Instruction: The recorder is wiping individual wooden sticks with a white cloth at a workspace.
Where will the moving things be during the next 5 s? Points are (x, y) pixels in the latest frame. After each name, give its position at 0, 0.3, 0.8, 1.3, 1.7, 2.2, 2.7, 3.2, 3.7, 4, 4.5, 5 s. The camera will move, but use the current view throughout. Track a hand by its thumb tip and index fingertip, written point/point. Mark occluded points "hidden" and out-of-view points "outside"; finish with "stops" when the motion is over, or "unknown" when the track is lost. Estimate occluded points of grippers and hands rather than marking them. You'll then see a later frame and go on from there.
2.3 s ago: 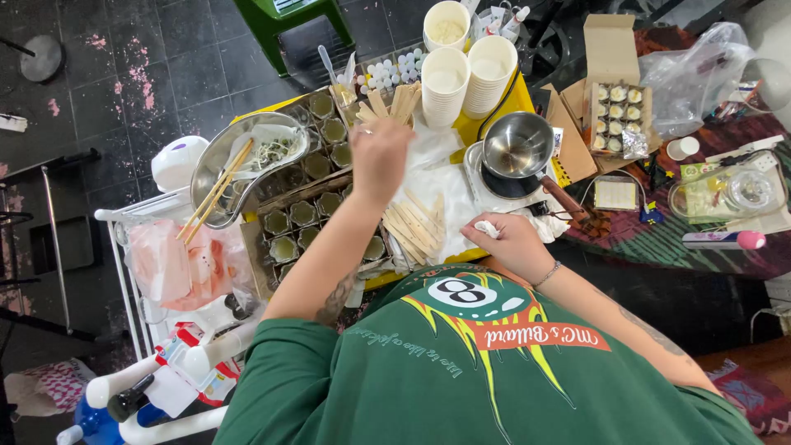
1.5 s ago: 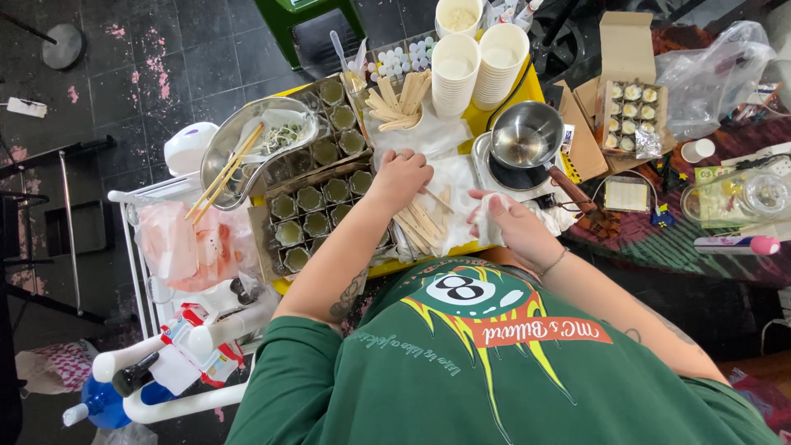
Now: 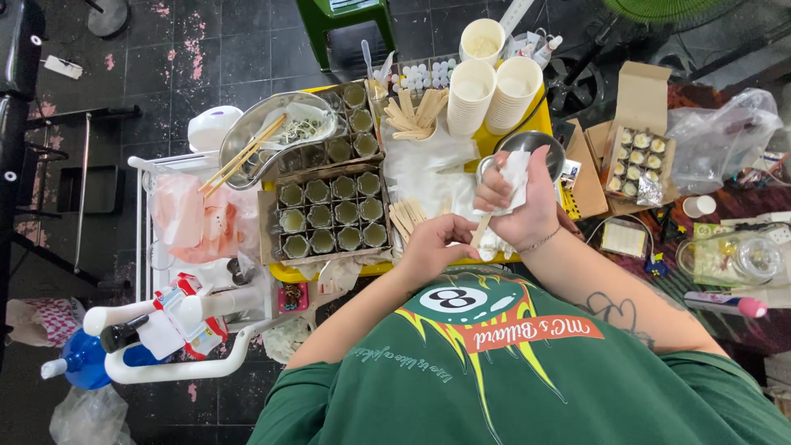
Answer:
white wiping cloth: (513, 180) (478, 205) (467, 223) (481, 230) (478, 225) (475, 222) (465, 215) (458, 217) (486, 199) (499, 192) (523, 182) (489, 206)
flat wooden stick: (482, 227) (470, 249) (424, 171) hidden hidden hidden hidden hidden hidden hidden hidden hidden
flat wooden stick: hidden hidden hidden hidden hidden hidden (446, 199) (456, 209) (467, 221) (464, 219) (472, 220) (482, 207)
left hand: (475, 249)/(477, 231) (473, 250)/(443, 212) (398, 155)/(397, 149) (416, 112)/(415, 111) (428, 200)/(429, 198) (421, 234)/(421, 232) (436, 187)/(438, 184) (451, 192)/(451, 186) (463, 226)/(462, 228) (456, 233)/(457, 246) (460, 236)/(466, 246) (463, 229)/(472, 241)
right hand: (545, 142)/(505, 167) (507, 163)/(458, 200) (481, 192)/(452, 220) (494, 200)/(463, 233) (487, 195)/(462, 230) (486, 191)/(458, 227) (466, 200)/(455, 198) (458, 190)/(445, 215) (492, 167)/(485, 178) (506, 158)/(493, 164) (553, 136)/(513, 161) (519, 166)/(475, 195)

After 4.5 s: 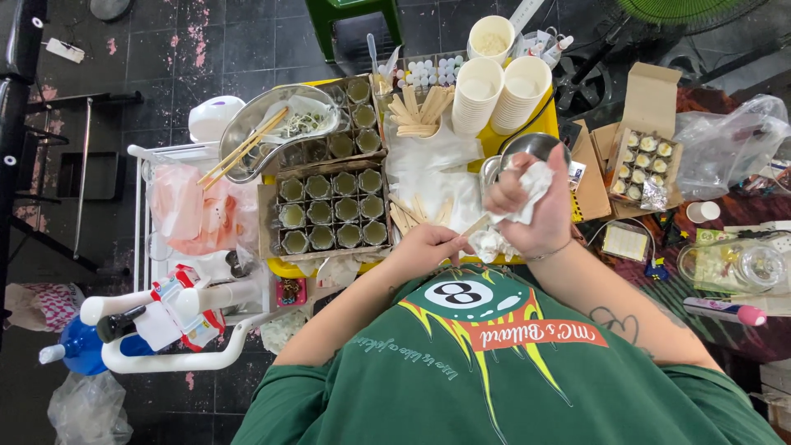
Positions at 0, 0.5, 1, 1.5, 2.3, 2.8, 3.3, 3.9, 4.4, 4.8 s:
white wiping cloth: (530, 190) (495, 214) (475, 232) (497, 237) (489, 229) (486, 226) (469, 224) (477, 203) (513, 183) (506, 190)
flat wooden stick: (477, 226) (487, 214) (442, 229) (423, 110) hidden hidden hidden hidden hidden hidden
flat wooden stick: hidden hidden hidden hidden hidden hidden (457, 207) (460, 190) (477, 218) (475, 229)
left hand: (463, 242)/(469, 252) (467, 235)/(475, 246) (466, 234)/(464, 221) (418, 96)/(413, 96) (426, 208)/(432, 201) (436, 209)/(439, 209) (458, 206)/(452, 200) (457, 200)/(458, 194) (467, 238)/(466, 230) (464, 244)/(466, 245)
right hand: (563, 145)/(521, 169) (527, 175)/(482, 202) (496, 195)/(459, 229) (512, 204)/(481, 242) (499, 201)/(473, 232) (496, 199)/(471, 221) (467, 197)/(459, 216) (506, 171)/(476, 175) (537, 151)/(514, 168) (524, 150)/(504, 174)

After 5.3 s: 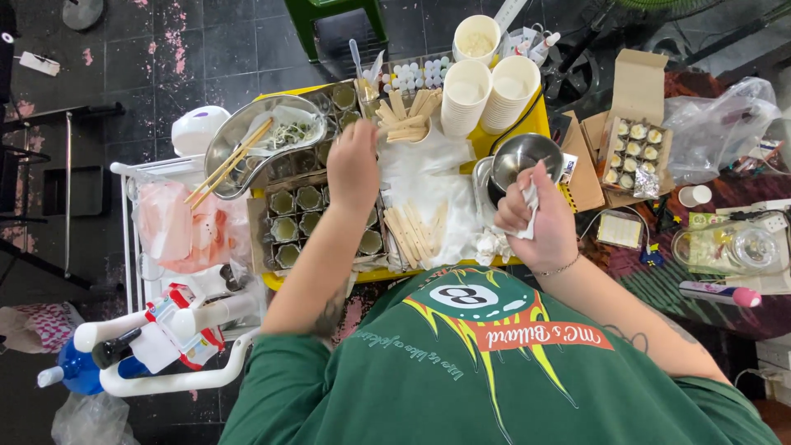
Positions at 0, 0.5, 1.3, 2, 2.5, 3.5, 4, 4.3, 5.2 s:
white wiping cloth: (528, 210) (518, 224) (500, 221) (481, 188) (485, 193) (468, 218) (457, 230) (466, 237) (478, 232)
flat wooden stick: hidden hidden hidden (467, 194) (464, 223) (475, 202) (432, 222) (415, 169) hidden
left hand: (371, 137)/(371, 137) (402, 118)/(400, 117) (419, 235)/(419, 223) (454, 214)/(456, 203) (457, 232)/(467, 243) (445, 241)/(437, 233) (444, 226)/(443, 218) (396, 154)/(392, 146) (418, 174)/(421, 177)
right hand: (543, 167)/(528, 191) (521, 185)/(512, 206) (505, 185)/(493, 205) (513, 164)/(482, 153) (516, 146)/(481, 172) (511, 174)/(446, 204) (478, 194)/(435, 228) (489, 202)/(449, 235) (498, 197)/(458, 234)

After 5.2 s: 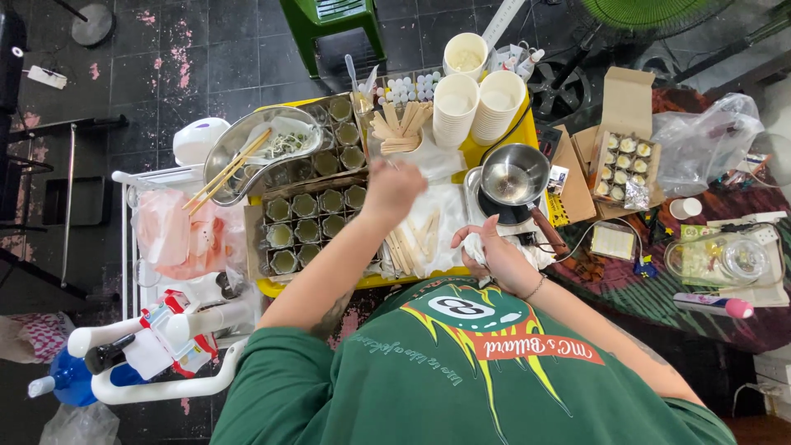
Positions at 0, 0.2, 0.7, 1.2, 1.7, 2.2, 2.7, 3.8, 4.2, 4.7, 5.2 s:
white wiping cloth: (475, 248) (472, 247) (474, 232) (474, 208) (471, 221) (486, 207) (489, 219) (466, 230) (469, 230) (473, 234) (492, 240)
flat wooden stick: hidden (419, 244) (421, 196) (458, 239) (468, 233) (461, 220) (459, 231) (452, 222) (448, 224) (454, 228) (467, 229)
left hand: (416, 190)/(419, 192) (409, 238)/(413, 226) (420, 211)/(416, 206) (455, 242)/(452, 250) (459, 253)/(457, 257) (452, 248)/(446, 251) (442, 249)/(438, 246) (431, 247)/(435, 245) (428, 252)/(428, 244) (432, 256)/(432, 250) (428, 257)/(434, 258)
right hand: (494, 214)/(455, 249) (492, 211)/(454, 247) (491, 202)/(460, 219) (496, 180)/(465, 199) (494, 175)/(463, 203) (531, 176)/(489, 161) (516, 182)/(494, 202) (443, 239)/(438, 237) (448, 239)/(446, 238) (451, 243)/(449, 240) (463, 248)/(460, 244)

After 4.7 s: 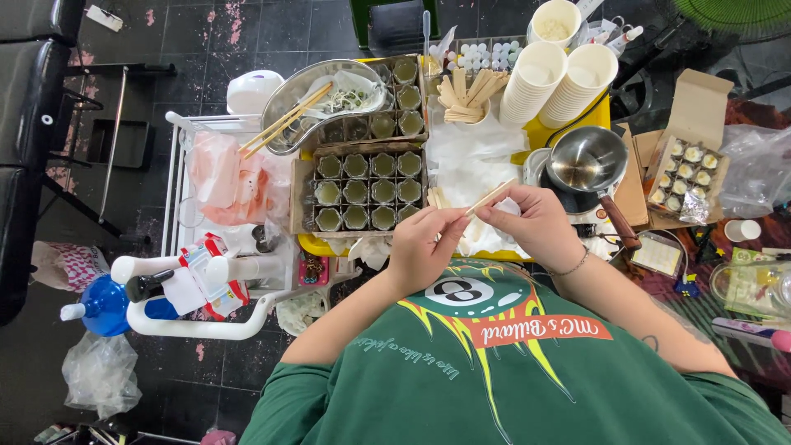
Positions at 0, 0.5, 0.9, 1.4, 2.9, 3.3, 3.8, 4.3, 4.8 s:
white wiping cloth: (508, 208) (532, 208) (534, 216) (532, 214) (534, 214) (534, 215) (545, 213) stops
flat wooden stick: (489, 198) (508, 194) (513, 202) (509, 201) (506, 205) (506, 204) (505, 202) (504, 202) (500, 198)
left hand: (464, 222)/(465, 215) (462, 218)/(468, 221) (468, 236)/(472, 234) (462, 225)/(468, 235) (468, 235)/(470, 235) (467, 231)/(466, 234) (464, 226)/(467, 231) (465, 229)/(467, 231) (456, 219)/(463, 226)
right hand: (483, 214)/(482, 211) (500, 214)/(498, 209) (498, 226)/(499, 222) (500, 221)/(498, 219) (505, 216)/(504, 216) (500, 221)/(504, 220) (512, 219)/(510, 217) (511, 216)/(506, 211) (516, 223)/(516, 223)

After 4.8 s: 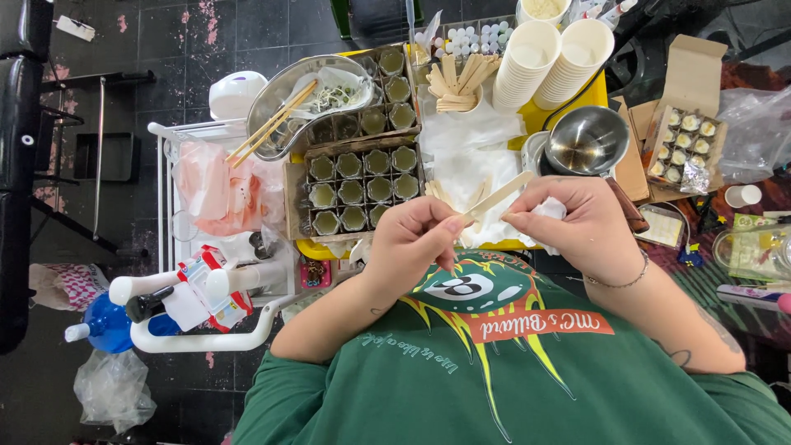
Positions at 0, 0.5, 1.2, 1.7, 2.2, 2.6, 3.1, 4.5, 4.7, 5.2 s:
white wiping cloth: (548, 211) (527, 177) (584, 218) (563, 229) (532, 231) (535, 225) (525, 198) (530, 189) (553, 171) (491, 209)
flat wooden stick: (497, 197) (507, 177) (436, 99) hidden hidden hidden hidden hidden hidden hidden
flat wooden stick: hidden hidden hidden hidden hidden (454, 210) (488, 193) (496, 217) (501, 214) (489, 196)
left hand: (454, 222)/(461, 228) (478, 201)/(484, 207) (436, 106)/(431, 102) (456, 78)/(451, 64) (437, 210)/(440, 206) (437, 200)/(442, 202) (480, 203)/(473, 191) (490, 219)/(498, 229) (493, 230)/(510, 227) (468, 219)/(460, 202)
right hand: (515, 221)/(515, 221) (556, 144)/(526, 140) (611, 166)/(598, 201) (557, 199)/(557, 219) (544, 188)/(498, 206) (548, 186)/(509, 196) (517, 197)/(524, 169) (537, 161)/(517, 170) (569, 139)/(548, 149) (521, 175)/(479, 188)

